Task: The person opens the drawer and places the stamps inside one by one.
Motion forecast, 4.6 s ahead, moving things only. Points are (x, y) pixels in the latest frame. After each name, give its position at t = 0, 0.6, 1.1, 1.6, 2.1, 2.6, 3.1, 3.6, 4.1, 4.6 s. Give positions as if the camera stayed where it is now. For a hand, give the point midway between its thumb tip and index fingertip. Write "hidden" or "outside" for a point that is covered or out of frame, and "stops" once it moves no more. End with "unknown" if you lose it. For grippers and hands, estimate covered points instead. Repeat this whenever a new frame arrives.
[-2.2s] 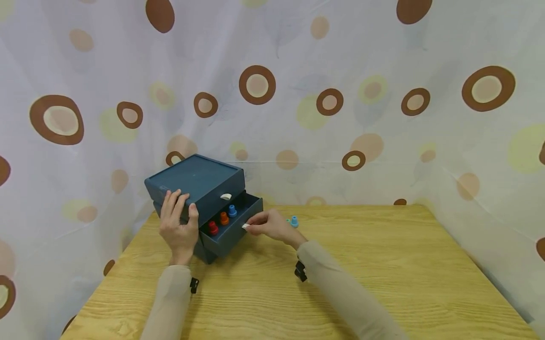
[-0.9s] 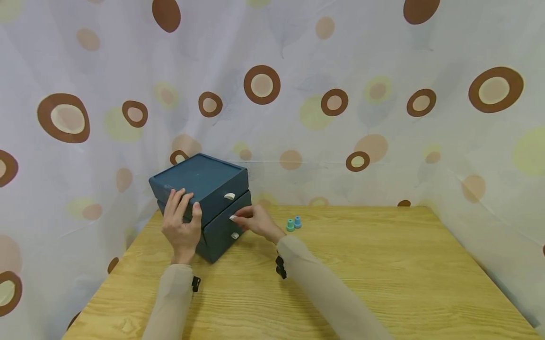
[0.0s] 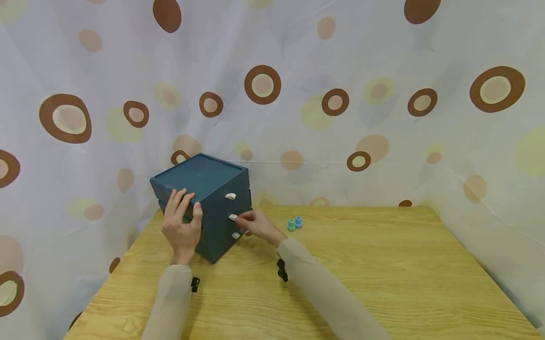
dark blue bottom drawer: (227, 241) (228, 241) (228, 240) (235, 241) (240, 243) (242, 243) (245, 244) stops
right hand: (243, 219) (244, 234) (242, 235) (250, 238) (259, 240) (265, 244) (270, 247) (276, 249) (280, 244) (293, 236)

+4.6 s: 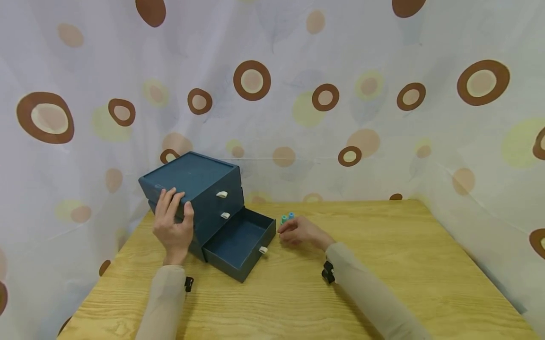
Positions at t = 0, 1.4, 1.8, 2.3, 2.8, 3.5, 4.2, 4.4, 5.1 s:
small blue stamp: (291, 216) (291, 220) (291, 221) (291, 222) (294, 224) (292, 223) (280, 214) (277, 213) (263, 213)
right hand: (286, 232) (296, 215) (296, 216) (297, 218) (298, 218) (298, 218) (286, 210) (283, 209) (269, 207)

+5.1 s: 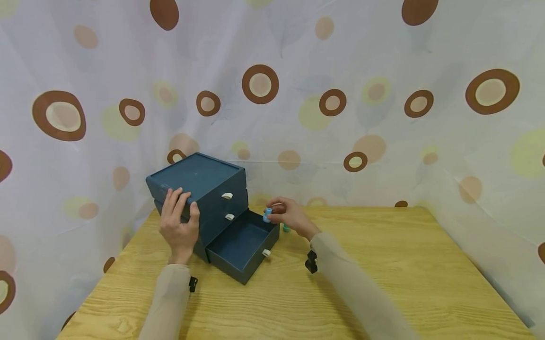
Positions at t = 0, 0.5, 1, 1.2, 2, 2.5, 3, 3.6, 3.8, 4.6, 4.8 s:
small blue stamp: (267, 215) (260, 215) (252, 217) (250, 216) (248, 220) (248, 220) (252, 228) stops
right hand: (274, 210) (266, 210) (258, 212) (256, 212) (254, 216) (254, 217) (255, 217) (257, 212) (265, 208) (292, 213) (297, 213)

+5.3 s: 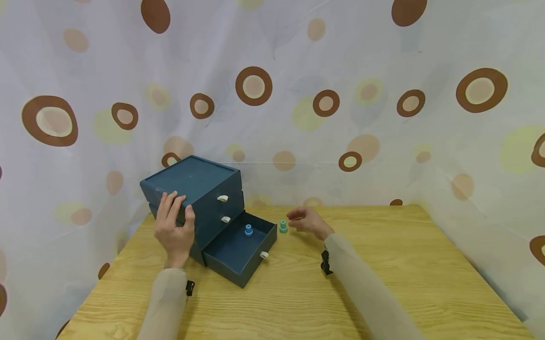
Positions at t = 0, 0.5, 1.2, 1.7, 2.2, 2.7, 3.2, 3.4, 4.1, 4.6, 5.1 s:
small teal green stamp: (284, 227) (282, 227) (286, 229) (284, 224) (282, 217) (271, 214) (260, 217) (256, 219) (241, 226) (239, 227) (240, 231)
right hand: (295, 217) (288, 221) (288, 225) (287, 218) (284, 213) (275, 211) (264, 211) (260, 214) (246, 221) (244, 224) (244, 227)

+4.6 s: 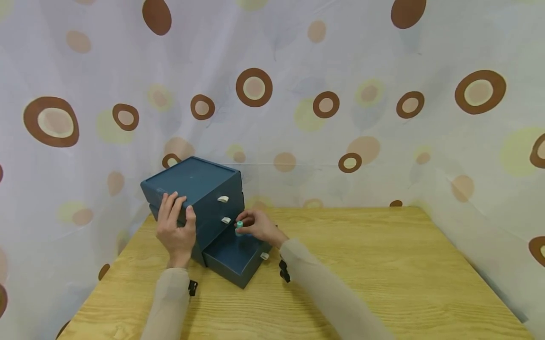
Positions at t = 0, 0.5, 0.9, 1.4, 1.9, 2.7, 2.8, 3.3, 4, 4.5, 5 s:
small teal green stamp: (239, 228) (241, 233) (238, 232) (238, 238) (238, 244) stops
right hand: (244, 224) (245, 228) (244, 230) (244, 232) (246, 226) (263, 225) (266, 226) (274, 238) (273, 254) (270, 255) (262, 250)

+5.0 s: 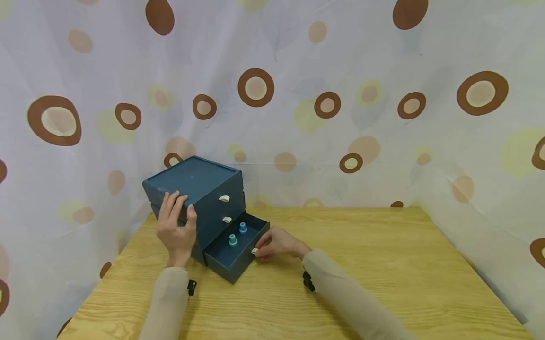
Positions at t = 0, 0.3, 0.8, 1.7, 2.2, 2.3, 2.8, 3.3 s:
dark blue bottom drawer: (237, 247) (232, 245) (230, 244) (225, 243) stops
right hand: (262, 249) (256, 246) (250, 243) (243, 239) (243, 234) (243, 235) (244, 236) (267, 237)

